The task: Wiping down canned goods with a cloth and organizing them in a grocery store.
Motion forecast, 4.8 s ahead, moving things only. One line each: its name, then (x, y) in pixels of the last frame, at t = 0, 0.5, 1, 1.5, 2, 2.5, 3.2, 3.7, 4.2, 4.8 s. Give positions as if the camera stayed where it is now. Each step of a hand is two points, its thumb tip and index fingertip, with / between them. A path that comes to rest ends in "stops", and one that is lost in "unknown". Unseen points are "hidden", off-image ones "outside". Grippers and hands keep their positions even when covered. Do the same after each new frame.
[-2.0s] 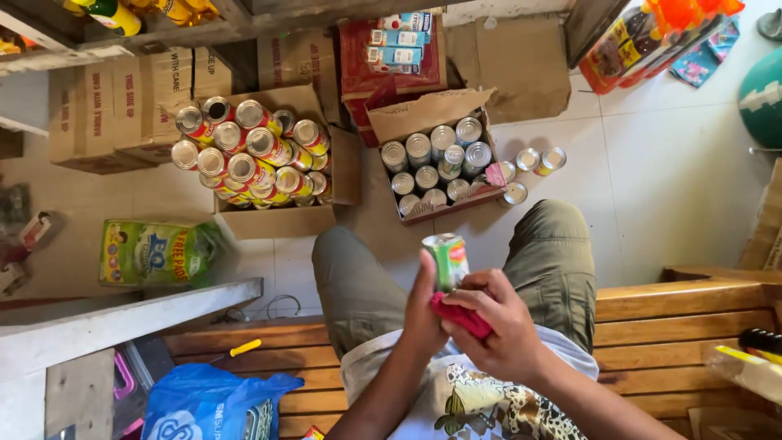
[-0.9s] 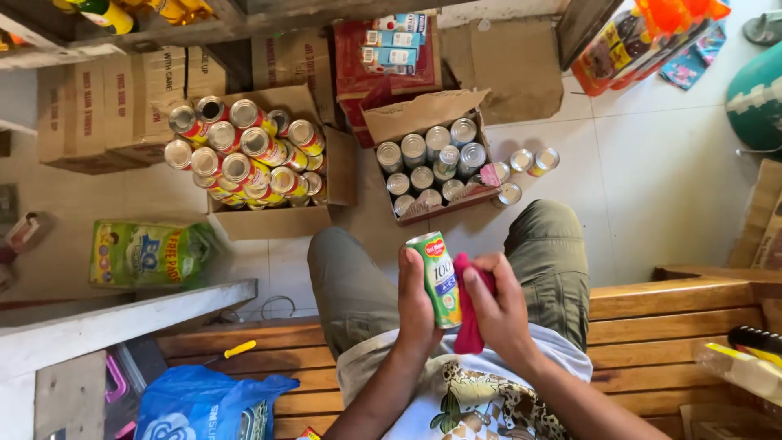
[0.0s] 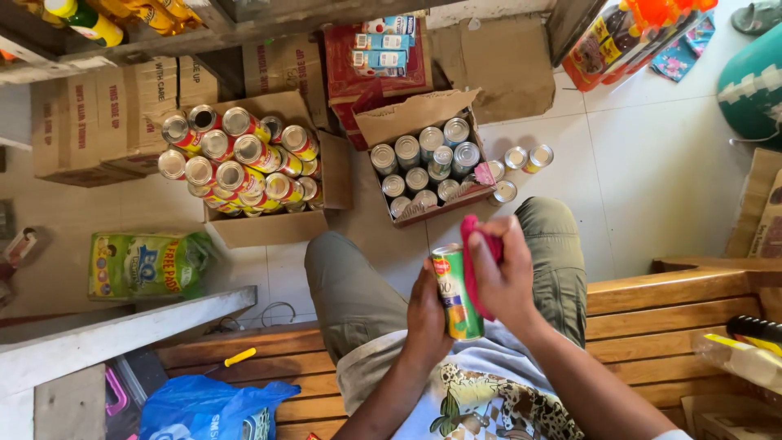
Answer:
left hand: (458, 286)/(453, 255) (418, 253)/(448, 257) (411, 246)/(423, 243) (402, 238)/(424, 219) (431, 243)/(455, 238) (441, 262)/(459, 254) (431, 252)/(465, 254) (412, 249)/(447, 242) (438, 271)/(447, 248) (439, 261)/(454, 239)
right hand: (471, 234)/(476, 232) (456, 270)/(462, 266) (434, 296)/(441, 284) (442, 292)/(447, 275) (465, 255)/(472, 249) (478, 232)/(480, 228) (486, 221)/(494, 216) (459, 299)/(460, 286) (458, 287)/(461, 277) (461, 296)/(467, 283)

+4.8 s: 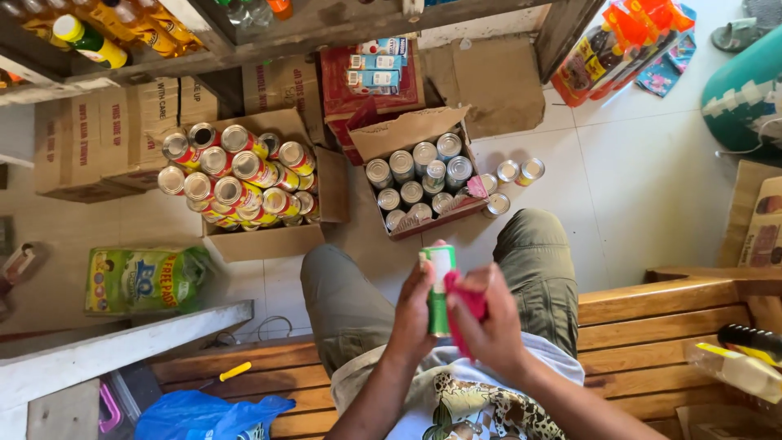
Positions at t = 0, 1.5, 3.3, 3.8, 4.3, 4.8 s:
left hand: (428, 266)/(444, 244) (409, 260)/(435, 240) (467, 263)/(441, 227) (463, 255)/(423, 210) (414, 213)/(441, 211) (409, 212)/(429, 210)

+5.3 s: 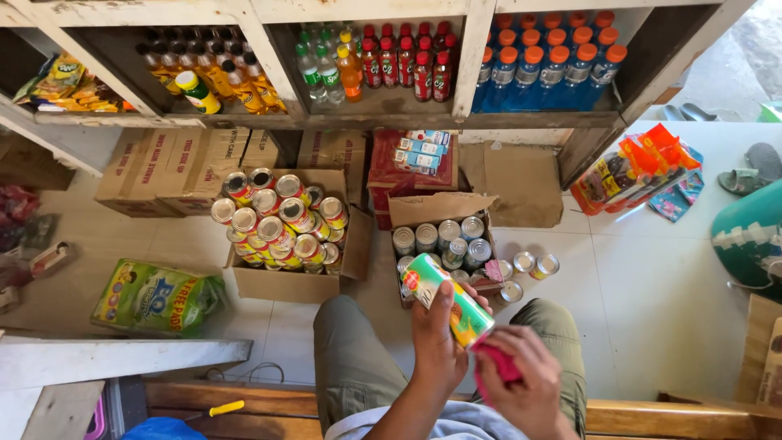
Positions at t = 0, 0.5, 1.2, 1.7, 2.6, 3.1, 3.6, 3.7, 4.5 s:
left hand: (447, 289)/(461, 292) (481, 311)/(465, 270) (486, 333)/(493, 307) (480, 331)/(491, 308) (475, 337)/(488, 309) stops
right hand: (481, 359)/(486, 339) (534, 346)/(533, 323) (501, 368)/(498, 342) (515, 345)/(511, 331) (503, 358)/(500, 347) (497, 367)/(493, 344) (500, 362)/(492, 344) (507, 354)/(499, 337) (503, 361)/(495, 341)

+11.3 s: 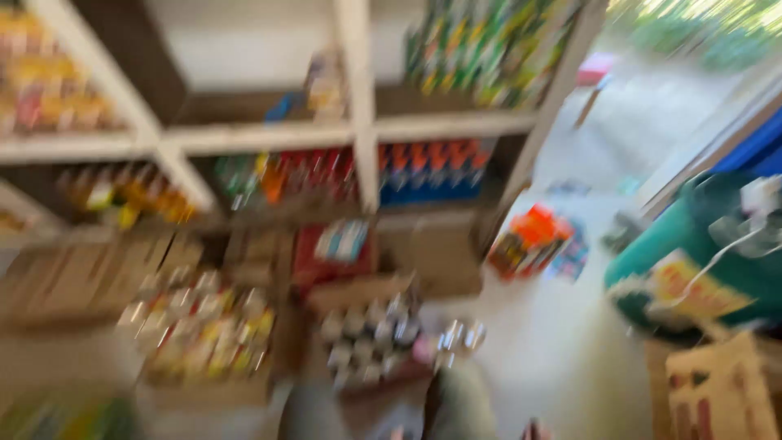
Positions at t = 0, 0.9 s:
left hand: (423, 392)/(418, 387) (400, 427)/(395, 417)
right hand: (541, 415)/(546, 405) outside/(508, 436)

